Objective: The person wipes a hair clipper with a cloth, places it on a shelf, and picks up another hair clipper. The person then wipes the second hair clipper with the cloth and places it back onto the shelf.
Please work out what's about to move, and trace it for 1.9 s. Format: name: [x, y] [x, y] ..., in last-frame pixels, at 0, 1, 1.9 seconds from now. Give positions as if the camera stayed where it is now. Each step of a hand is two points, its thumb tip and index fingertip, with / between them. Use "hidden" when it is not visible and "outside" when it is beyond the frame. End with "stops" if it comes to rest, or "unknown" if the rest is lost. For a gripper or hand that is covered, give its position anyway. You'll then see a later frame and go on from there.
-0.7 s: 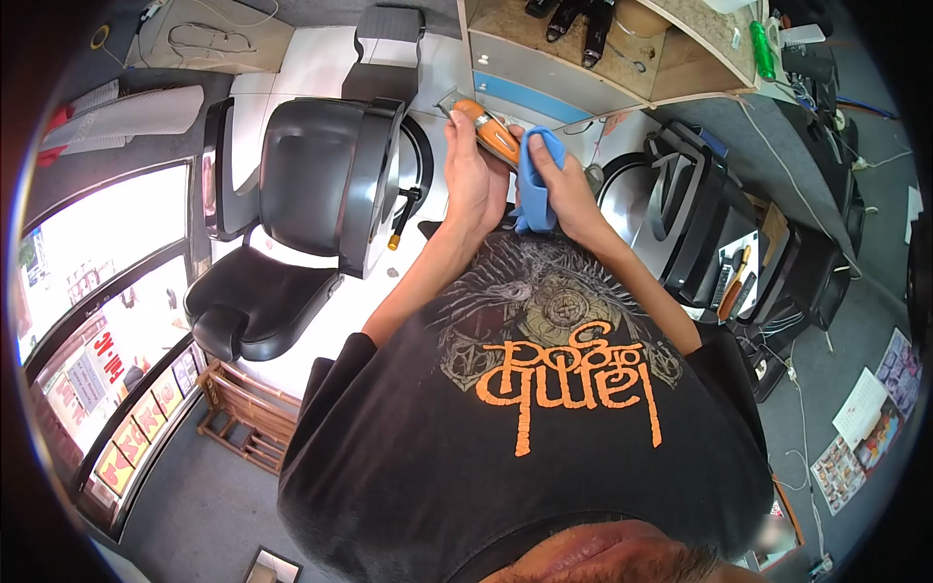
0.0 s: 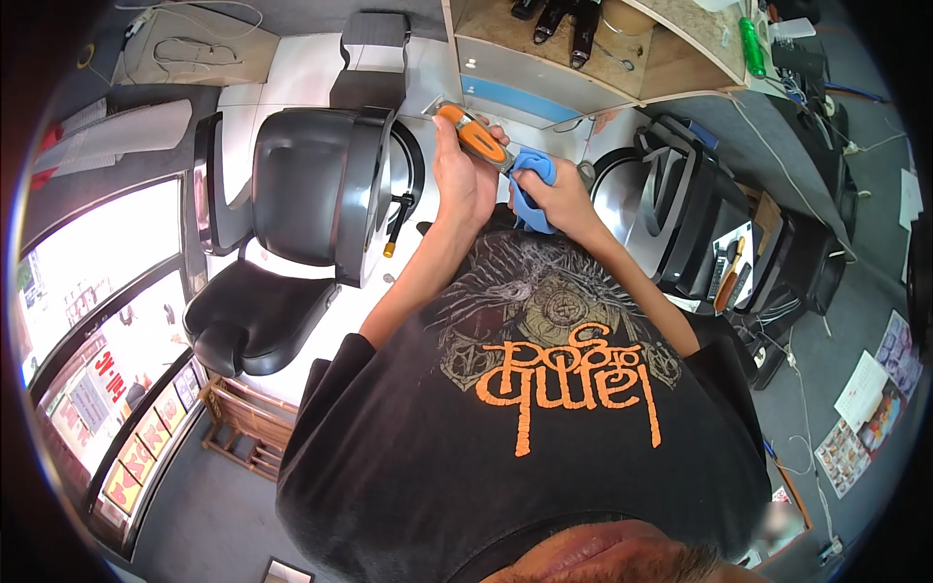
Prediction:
orange hair clipper: [472, 136] [509, 35] [596, 67]
blue cloth: [529, 188] [613, 177] [677, 186]
left hand: [432, 117]/[466, 108] [526, 26]/[514, 38] [616, 44]/[599, 33]
right hand: [518, 176]/[516, 187] [616, 148]/[606, 158] [691, 159]/[673, 167]

